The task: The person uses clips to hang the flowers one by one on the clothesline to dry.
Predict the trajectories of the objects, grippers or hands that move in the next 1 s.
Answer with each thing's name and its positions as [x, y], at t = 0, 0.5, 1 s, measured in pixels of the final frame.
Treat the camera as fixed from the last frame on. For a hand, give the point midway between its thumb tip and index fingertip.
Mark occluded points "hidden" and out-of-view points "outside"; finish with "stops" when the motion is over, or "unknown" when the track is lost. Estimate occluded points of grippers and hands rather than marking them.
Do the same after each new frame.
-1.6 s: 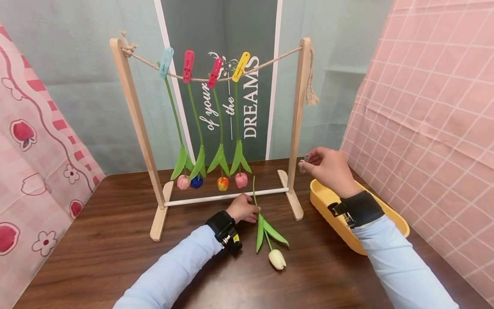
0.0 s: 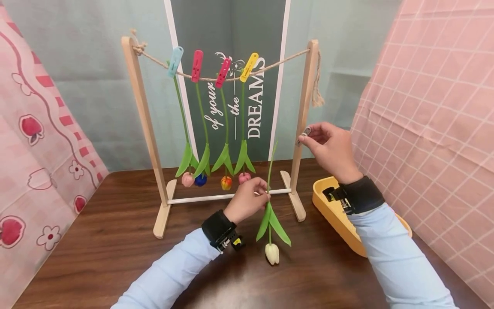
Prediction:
white artificial tulip: [269, 209] [271, 176] [268, 149]
silver metal clip: [304, 136] [301, 101] [299, 64]
left hand: [274, 195] [276, 165] [273, 141]
right hand: [310, 134] [310, 95] [308, 56]

